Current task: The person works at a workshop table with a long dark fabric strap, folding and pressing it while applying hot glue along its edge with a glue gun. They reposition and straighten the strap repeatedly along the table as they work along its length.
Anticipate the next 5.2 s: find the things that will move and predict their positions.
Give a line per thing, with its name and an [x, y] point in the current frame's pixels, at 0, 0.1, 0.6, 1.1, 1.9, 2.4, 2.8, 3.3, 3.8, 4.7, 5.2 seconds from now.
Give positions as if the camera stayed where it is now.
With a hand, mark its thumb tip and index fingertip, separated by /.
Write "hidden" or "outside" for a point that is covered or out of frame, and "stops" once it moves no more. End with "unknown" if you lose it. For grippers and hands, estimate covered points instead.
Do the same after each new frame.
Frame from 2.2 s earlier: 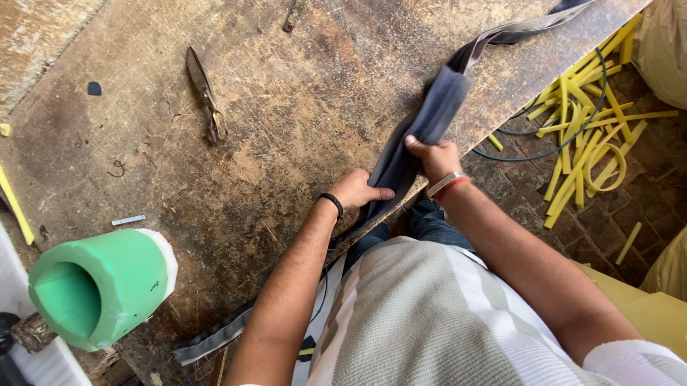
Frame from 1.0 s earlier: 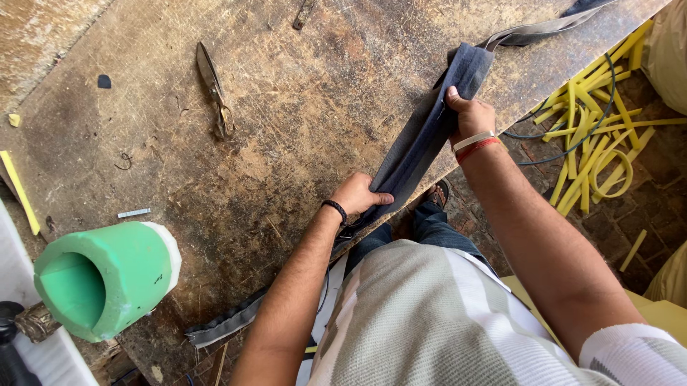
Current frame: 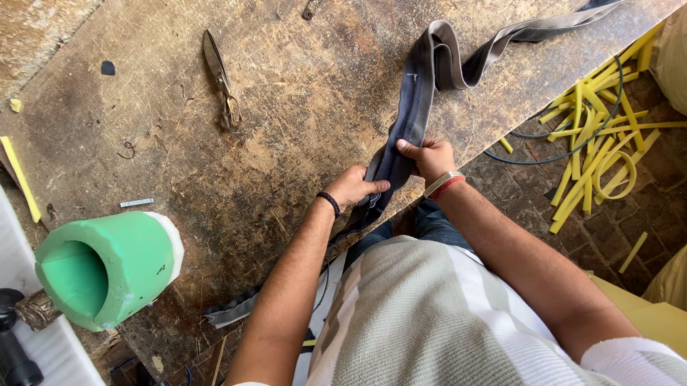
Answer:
long dark blue and grey fabric strap: [411, 118] [413, 115] [389, 115] [417, 101] [399, 100] [401, 97] [403, 99] [394, 96] [402, 104] [421, 92] [398, 92]
left hand: [390, 185]/[385, 186] [388, 194]/[374, 193] [386, 194]/[380, 186] [387, 194]/[375, 190] [387, 178]/[381, 176] [387, 192]/[370, 190] [385, 204]/[376, 195] [383, 197]/[370, 192] [376, 173]/[377, 185] [383, 212]/[366, 199] [376, 192]/[368, 187]
right hand: [400, 144]/[401, 147] [403, 140]/[406, 147] [379, 170]/[381, 166] [420, 113]/[413, 115] [384, 159]/[385, 163] [392, 143]/[396, 151] [394, 129]/[400, 137] [382, 160]/[380, 157] [382, 150]/[384, 150] [402, 109]/[404, 110] [370, 160]/[368, 158]

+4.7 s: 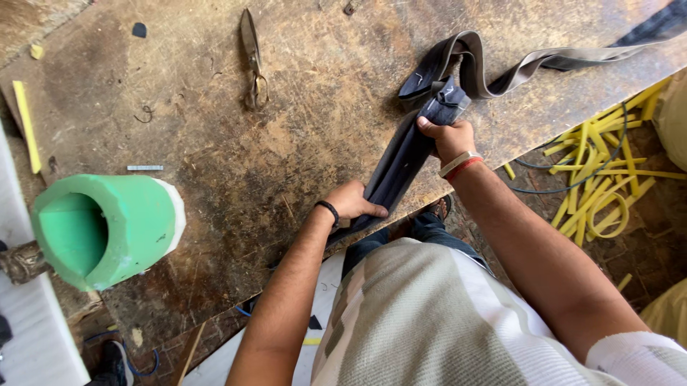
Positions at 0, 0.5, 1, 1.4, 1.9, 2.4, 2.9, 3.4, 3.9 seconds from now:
long dark blue and grey fabric strap: [442, 105] [421, 101] [432, 93] [444, 87] [433, 87] [434, 80] [428, 75] [429, 71] [427, 69]
left hand: [388, 217]/[371, 202] [384, 195]/[376, 190] [388, 195]/[367, 190] [384, 207]/[364, 197] [384, 188]/[374, 184] [382, 190]/[379, 188] [379, 193]/[378, 181] [384, 170]/[384, 173] [394, 200]/[388, 197]
right hand: [422, 118]/[423, 120] [383, 163]/[381, 161] [442, 85]/[435, 87] [466, 61]/[459, 65] [396, 142]/[393, 153] [388, 148]/[390, 153] [376, 160]/[376, 161] [387, 140]/[393, 146] [397, 124]/[403, 130]

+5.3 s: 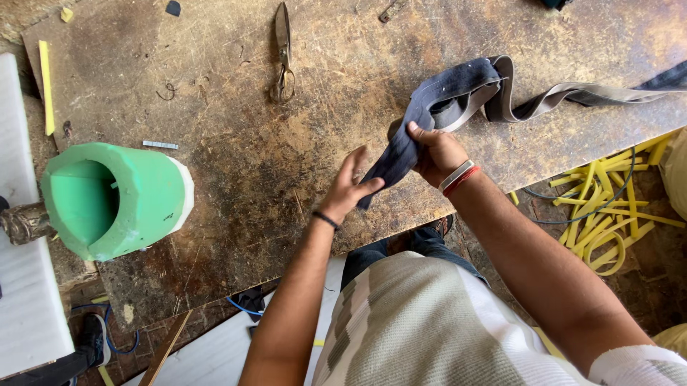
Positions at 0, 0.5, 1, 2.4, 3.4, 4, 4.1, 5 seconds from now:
long dark blue and grey fabric strap: [456, 81] [453, 81] [451, 83] [433, 111] [427, 119] [399, 146] [416, 137] outside
left hand: [379, 179]/[364, 144] [375, 188]/[379, 192] [299, 188]/[291, 183] [311, 183]/[316, 160] [392, 151]/[410, 161] [395, 131]/[389, 108] [419, 126]/[418, 103] [387, 122]/[387, 102]
right hand: [414, 124]/[404, 125] [420, 105]/[415, 109] [428, 101]/[422, 105] [429, 118]/[422, 121] [437, 138]/[428, 130] [443, 104]/[427, 124] [442, 97]/[422, 124] outside

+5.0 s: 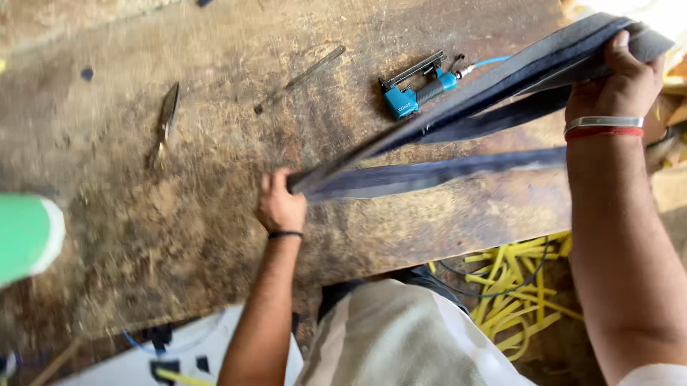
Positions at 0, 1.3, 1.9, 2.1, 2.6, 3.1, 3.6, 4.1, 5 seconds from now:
long dark blue and grey fabric strap: [462, 107] [284, 189] [230, 172] [206, 208] [175, 251] [288, 189] [259, 165] [295, 181] [307, 231]
left hand: [286, 189]/[285, 172] [251, 220]/[243, 215] [13, 313]/[10, 317] outside outside [160, 238]/[157, 237] [290, 226]/[290, 216] [356, 189]/[350, 167] [351, 237]/[348, 241]
right hand: [634, 23]/[645, 16] [297, 190]/[277, 177] [328, 109]/[329, 105] [300, 161]/[294, 155] [233, 251]/[233, 240] [277, 253]/[286, 243] [372, 251]/[376, 245] [415, 245]/[416, 242] [452, 144]/[444, 147]

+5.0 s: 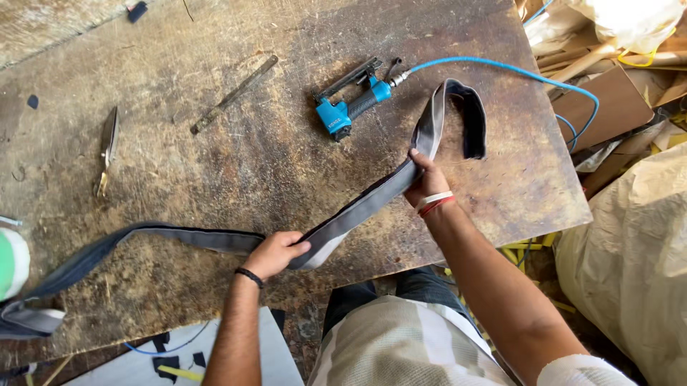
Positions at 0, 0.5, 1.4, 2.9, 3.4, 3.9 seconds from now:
long dark blue and grey fabric strap: [263, 244] [268, 269] [278, 253] [261, 267] [272, 256] [243, 265]
left hand: [311, 246]/[311, 248] [270, 266]/[263, 268] [274, 252]/[267, 251] [228, 282]/[215, 274] [252, 267]/[237, 261] [177, 273]/[186, 265]
right hand: [410, 147]/[405, 149] [510, 120]/[505, 128] [538, 176]/[577, 177] [408, 232]/[419, 192] [299, 267]/[294, 237] [311, 280]/[301, 244]

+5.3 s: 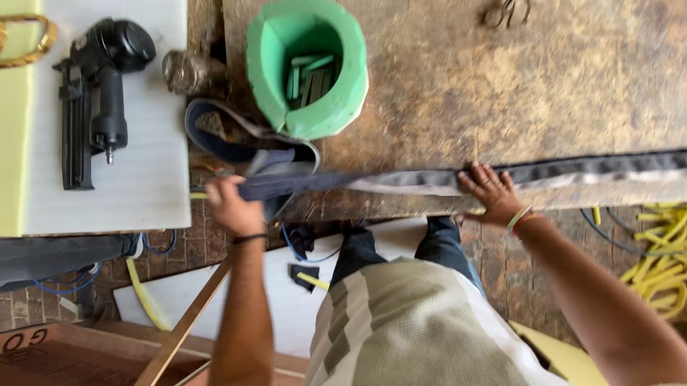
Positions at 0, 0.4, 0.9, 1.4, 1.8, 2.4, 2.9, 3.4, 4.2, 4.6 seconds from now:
long dark blue and grey fabric strap: [429, 181] [412, 185] [402, 178] [404, 177] [416, 177] [417, 180] [415, 185] [416, 187] [421, 189] [425, 188]
left hand: [245, 194]/[240, 183] [193, 199]/[188, 181] [191, 201]/[173, 182] [217, 170]/[191, 170] [318, 171]/[309, 154] [313, 155]/[308, 148] [313, 138]/[299, 121] [325, 145]/[308, 126] [247, 92]/[191, 71] [239, 93]/[191, 74]
right hand: [457, 218]/[460, 173] [472, 215]/[477, 166] [475, 208]/[489, 163] [378, 194]/[376, 168] [373, 205]/[370, 181] [373, 210]/[368, 186] [372, 214]/[366, 190] [371, 216]/[366, 193] [371, 212]/[369, 193] [374, 217]/[371, 197]

